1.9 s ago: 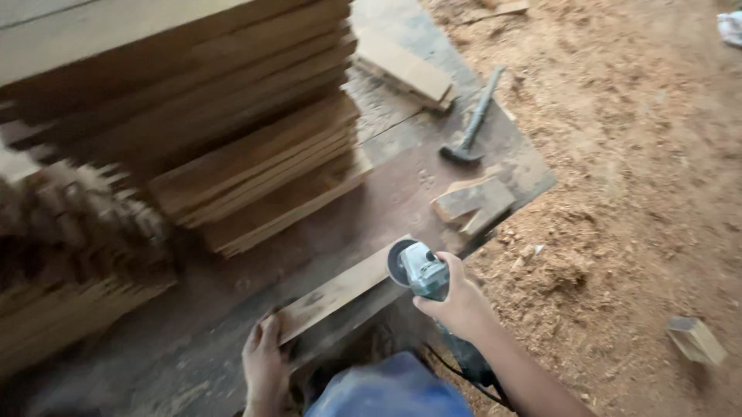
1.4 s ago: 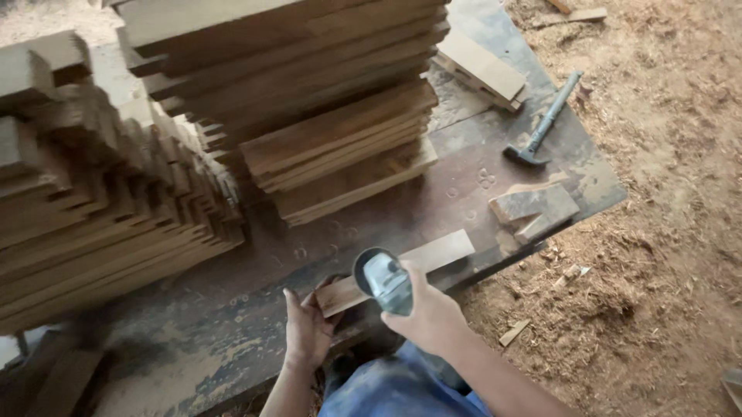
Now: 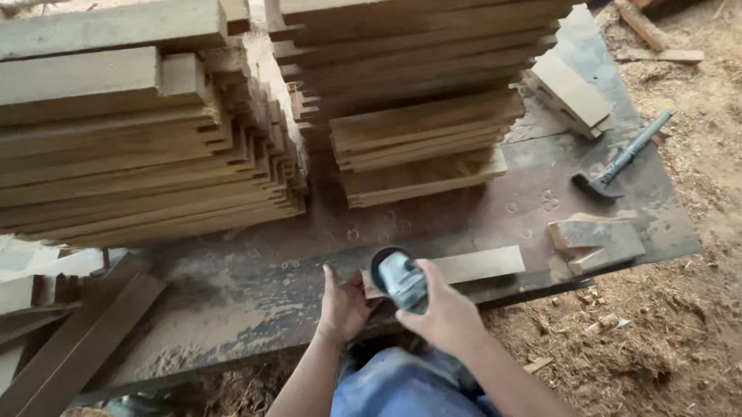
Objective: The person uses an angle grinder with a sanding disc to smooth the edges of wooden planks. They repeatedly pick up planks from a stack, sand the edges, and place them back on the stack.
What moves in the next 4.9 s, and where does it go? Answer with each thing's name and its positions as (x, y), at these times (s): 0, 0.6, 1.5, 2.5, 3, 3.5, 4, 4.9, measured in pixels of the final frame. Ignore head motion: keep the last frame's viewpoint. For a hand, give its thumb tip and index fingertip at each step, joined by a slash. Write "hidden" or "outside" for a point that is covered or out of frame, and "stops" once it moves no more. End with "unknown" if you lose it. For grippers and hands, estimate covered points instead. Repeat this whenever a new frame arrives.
teal angle grinder: (417, 301) (486, 298) (598, 338) (612, 336) (606, 343) (603, 349) (600, 345) (538, 310)
wooden plank with a dark knot: (444, 270) (447, 269) (441, 288) (521, 240) (522, 239) (520, 240) (436, 264) (441, 279)
left hand: (326, 267)/(378, 268) (338, 258)/(387, 262) (372, 306)/(366, 289) (504, 295)/(501, 274) (491, 284)/(489, 273) (486, 284)/(487, 268) (398, 287)/(405, 290) (374, 310)/(366, 281)
right hand: (403, 317)/(425, 262) (470, 309)/(496, 261) (577, 337)/(628, 310) (591, 337)/(649, 320) (586, 333)/(641, 318) (583, 337)/(638, 318) (574, 341)/(624, 318) (517, 319)/(552, 270)

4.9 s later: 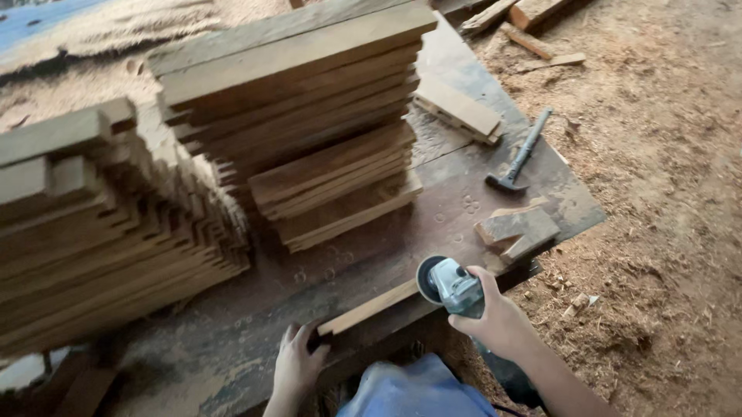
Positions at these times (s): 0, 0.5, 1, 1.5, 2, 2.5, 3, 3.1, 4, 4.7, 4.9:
teal angle grinder: (468, 308) (410, 332) (351, 357) (433, 315) (480, 295) (458, 306) (380, 332) (372, 337) (424, 338) (418, 334) (498, 305)
wooden plank with a dark knot: (388, 300) (386, 308) (394, 303) (390, 299) (387, 300) (379, 307) (402, 295) (402, 297) (404, 306) stops
left hand: (329, 346)/(318, 319) (328, 342)/(324, 326) (324, 343)/(323, 316) (327, 334)/(325, 308) (329, 334)/(326, 307) (325, 340)/(321, 312) (330, 336)/(331, 309) stops
right hand: (451, 321)/(473, 269) (396, 347)/(409, 286) (342, 376)/(348, 313) (416, 330)/(436, 277) (459, 303)/(487, 259) (443, 316)/(469, 271) (374, 350)/(388, 293) (365, 357)/(375, 302) (409, 360)/(420, 293) (412, 353)/(417, 295) (476, 320)/(488, 268)

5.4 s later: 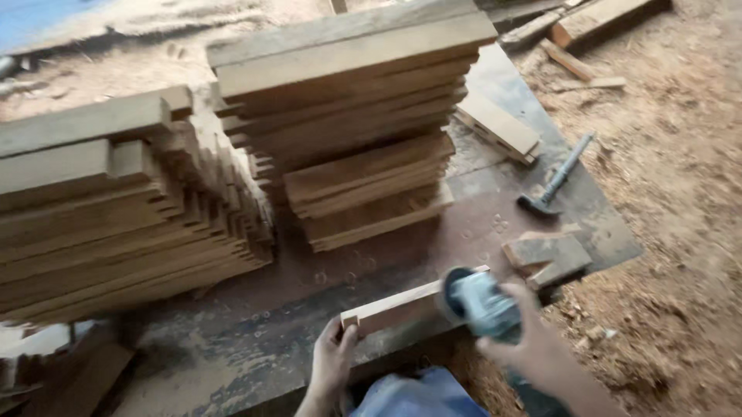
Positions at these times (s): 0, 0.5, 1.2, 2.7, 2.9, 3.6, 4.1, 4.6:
teal angle grinder: (499, 327) (439, 324) (558, 321) (532, 381) (533, 363) (493, 318) stops
wooden plank with a dark knot: (414, 303) (407, 302) (378, 307) (380, 320) stops
left hand: (354, 326)/(355, 314) (349, 330)/(347, 326) (335, 327)/(316, 308) (413, 324)/(402, 290) (414, 324)/(406, 296) (407, 318)/(409, 303) stops
right hand: (483, 342)/(505, 283) (439, 350)/(439, 288) (552, 310)/(546, 281) (536, 370)/(508, 365) (532, 357)/(527, 327) (477, 330)/(500, 279) stops

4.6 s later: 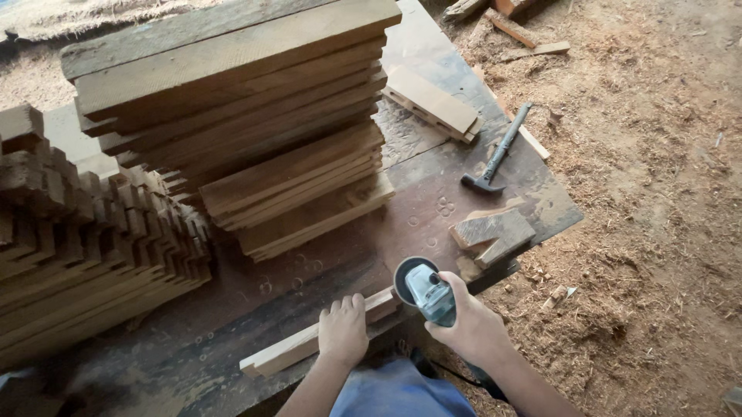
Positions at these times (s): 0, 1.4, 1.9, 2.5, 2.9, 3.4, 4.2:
teal angle grinder: (443, 312) (440, 316) (439, 315) (444, 316) (452, 314) (486, 318) (468, 323)
wooden plank with a dark knot: (322, 332) (325, 339) (324, 340) (327, 340) (325, 342) (313, 298) (305, 333)
left hand: (356, 325)/(357, 308) (362, 327)/(362, 295) (362, 329)/(362, 295) (363, 328)/(363, 296) (361, 329)/(363, 297) (323, 305)/(318, 303) (347, 327)/(335, 304)
right hand: (428, 327)/(444, 271) (431, 333)/(437, 273) (431, 334)/(435, 276) (436, 334)/(439, 276) (439, 333)/(449, 278) (466, 331)/(490, 280) (451, 339)/(472, 282)

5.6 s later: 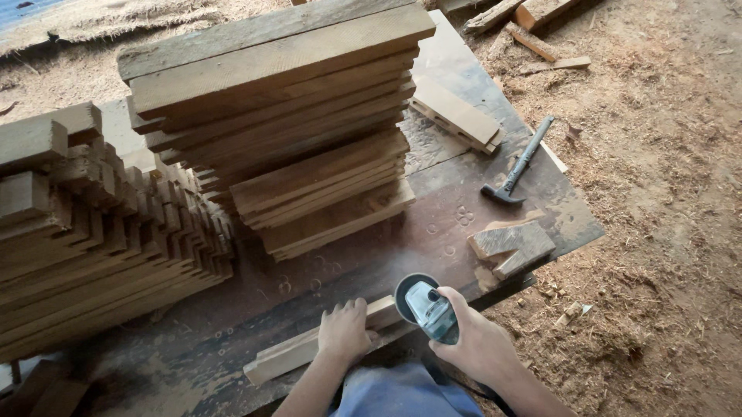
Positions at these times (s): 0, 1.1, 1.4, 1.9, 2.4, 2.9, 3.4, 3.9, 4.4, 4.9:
teal angle grinder: (444, 326) (467, 317) (454, 323) (444, 326) (445, 328) (447, 324) (468, 321) (483, 319) (525, 317) (529, 312)
wooden plank with a dark knot: (326, 341) (329, 342) (332, 347) (329, 347) (329, 347) (330, 347) (370, 342) outside hidden hidden
left hand: (375, 337)/(360, 313) (370, 338)/(362, 317) (368, 330)/(370, 300) (368, 333)/(370, 300) (366, 332)/(369, 299) (366, 331)/(369, 298) (389, 357)/(392, 321) (72, 380)/(56, 357) (273, 211)/(237, 205) (280, 206)/(255, 205)
right hand: (434, 345)/(442, 284) (451, 336)/(467, 280) (442, 342)/(459, 286) (432, 344)/(443, 285) (436, 344)/(447, 288) (437, 341)/(448, 286) (486, 297)/(506, 258) (520, 311)/(537, 279) (527, 317)/(529, 287) (516, 323)/(543, 286)

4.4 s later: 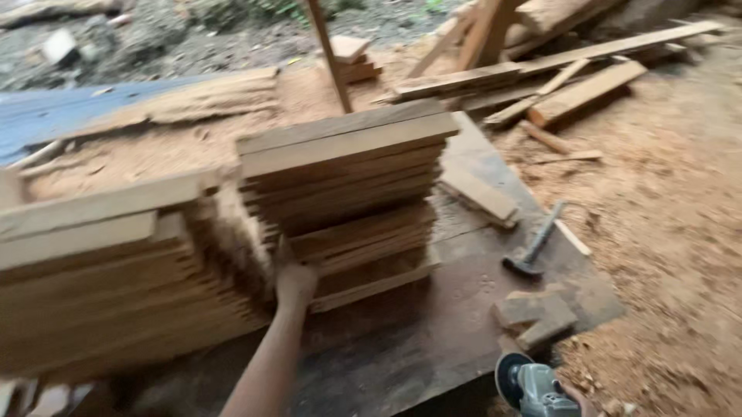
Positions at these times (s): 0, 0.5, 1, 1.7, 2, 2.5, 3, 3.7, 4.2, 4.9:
teal angle grinder: (545, 396) (547, 386) (531, 380) (439, 376) (384, 386) (385, 397) (389, 389) (509, 381) (393, 388) (505, 380)
wooden plank with streaked grain: (359, 231) (363, 231) (405, 354) (415, 360) stops
left hand: (315, 254)/(286, 247) (322, 251)/(300, 248) (346, 361)/(337, 351) (309, 356)/(356, 358) (307, 358)/(361, 357) (307, 359)/(359, 356) (311, 354)/(360, 354) (320, 354)/(363, 357) stops
right hand: (547, 395)/(549, 363) (533, 397)/(561, 360) (515, 390)/(542, 353) (427, 394)/(444, 344) (372, 406)/(389, 349) (377, 416)/(389, 355) (380, 411)/(395, 354) (482, 385)/(516, 343) (384, 406)/(401, 352) (479, 388)/(512, 349)

